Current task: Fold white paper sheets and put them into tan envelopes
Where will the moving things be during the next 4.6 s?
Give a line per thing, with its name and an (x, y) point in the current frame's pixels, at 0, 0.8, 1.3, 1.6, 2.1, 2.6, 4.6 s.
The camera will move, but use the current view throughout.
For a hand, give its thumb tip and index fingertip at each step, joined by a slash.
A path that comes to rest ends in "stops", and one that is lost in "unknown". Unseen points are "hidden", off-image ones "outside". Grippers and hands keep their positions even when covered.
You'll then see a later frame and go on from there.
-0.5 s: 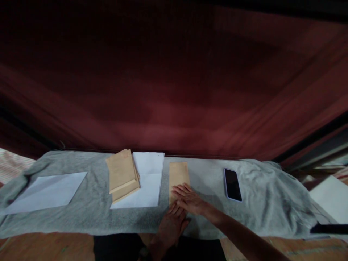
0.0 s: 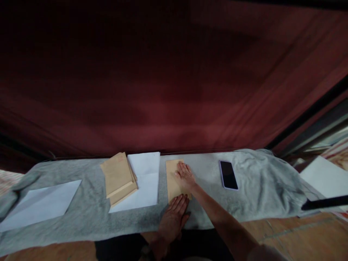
left hand: (187, 215)/(190, 201) (185, 174)/(187, 166) (184, 211)/(187, 196) (180, 217)/(181, 200) (179, 220)/(176, 202) (182, 219)/(180, 202) (181, 213)/(184, 199)
right hand: (175, 178)/(175, 171) (186, 213)/(181, 200) (189, 211)/(184, 200) (185, 209)/(182, 198) (188, 211)/(188, 198) (190, 201)/(188, 192) unknown

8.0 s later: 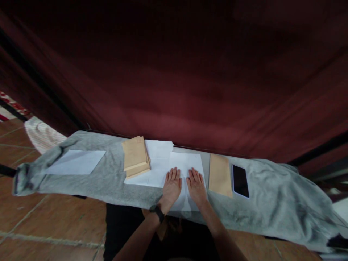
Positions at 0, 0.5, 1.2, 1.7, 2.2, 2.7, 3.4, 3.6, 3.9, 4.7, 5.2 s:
left hand: (179, 180)/(179, 171) (171, 173)/(170, 165) (174, 158)/(176, 153) (181, 175)/(183, 166) (184, 167)/(183, 159) (173, 160)/(179, 155) (187, 168)/(187, 160) (186, 167)/(184, 159) (184, 169)/(184, 161) (181, 195)/(183, 182) (180, 194)/(179, 181)
right hand: (188, 179)/(187, 171) (190, 180)/(191, 171) (190, 181)/(191, 171) (187, 178)/(187, 170) (192, 167)/(194, 159) (195, 169)/(198, 161) (194, 162)/(196, 156) (196, 161)/(199, 155) (188, 178)/(189, 169) (189, 195)/(190, 183) (198, 200)/(201, 188)

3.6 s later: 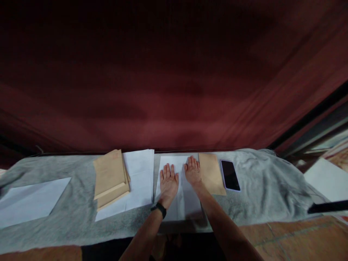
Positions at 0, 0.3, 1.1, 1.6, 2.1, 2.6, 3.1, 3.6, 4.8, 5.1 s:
white paper sheet: (181, 186) (178, 185) (178, 187) (178, 186) (178, 186) (178, 186) (176, 186) (177, 184) (181, 175) (181, 182)
left hand: (176, 175)/(172, 166) (173, 177)/(172, 168) (174, 208)/(174, 193) (172, 208)/(169, 193) (171, 183)/(169, 172) (177, 171)/(176, 162) (163, 172)/(162, 164) unknown
right hand: (185, 166)/(187, 158) (178, 186)/(179, 175) (183, 206)/(182, 192) (192, 209)/(194, 194) (184, 186)/(186, 175) (183, 172)/(184, 164) (189, 169)/(190, 162) (196, 180)/(193, 177) (203, 174)/(202, 178) (200, 188)/(200, 185)

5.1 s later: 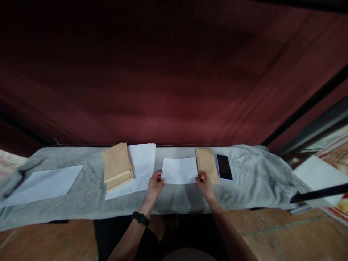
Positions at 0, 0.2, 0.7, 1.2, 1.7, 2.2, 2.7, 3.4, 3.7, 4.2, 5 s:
left hand: (164, 179)/(163, 175) (160, 181)/(162, 176) (173, 180)/(173, 171) (172, 171)/(168, 162) (170, 170)/(165, 162) (170, 170)/(164, 162) (167, 173)/(160, 165) (175, 171)/(171, 163) (170, 171)/(166, 164) (170, 183)/(166, 173) (177, 174)/(175, 165)
right hand: (196, 176)/(196, 174) (196, 180)/(194, 172) (187, 176)/(185, 170) (181, 171)/(184, 162) (178, 170)/(182, 161) (181, 172)/(185, 163) (181, 173)/(185, 163) (183, 172)/(186, 163) (184, 173)/(188, 164) (182, 186)/(185, 174) (189, 170)/(191, 163)

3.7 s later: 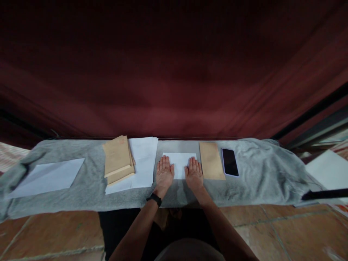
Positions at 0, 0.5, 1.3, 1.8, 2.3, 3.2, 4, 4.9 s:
left hand: (172, 166)/(167, 158) (172, 178)/(168, 168) (180, 168)/(177, 159) (179, 169)/(176, 159) (182, 169)/(179, 159) (185, 167)/(183, 158) (177, 162)/(176, 154) (164, 169)/(162, 164)
right hand: (187, 168)/(191, 159) (185, 182)/(188, 169) (191, 165)/(194, 158) (194, 164)/(198, 156) (221, 162)/(227, 154) (195, 161)/(195, 154) (187, 165)/(191, 156) (171, 183)/(175, 169)

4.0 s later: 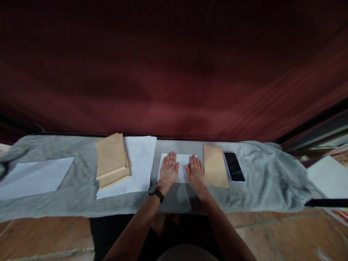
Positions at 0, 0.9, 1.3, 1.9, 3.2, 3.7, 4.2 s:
left hand: (176, 164)/(175, 155) (162, 171)/(160, 166) (169, 169)/(169, 164) unknown
right hand: (187, 167)/(191, 158) (169, 187)/(174, 172) (172, 180)/(173, 169) (190, 178)/(189, 181) (184, 168)/(185, 159) (181, 169)/(181, 159) (182, 189)/(178, 178)

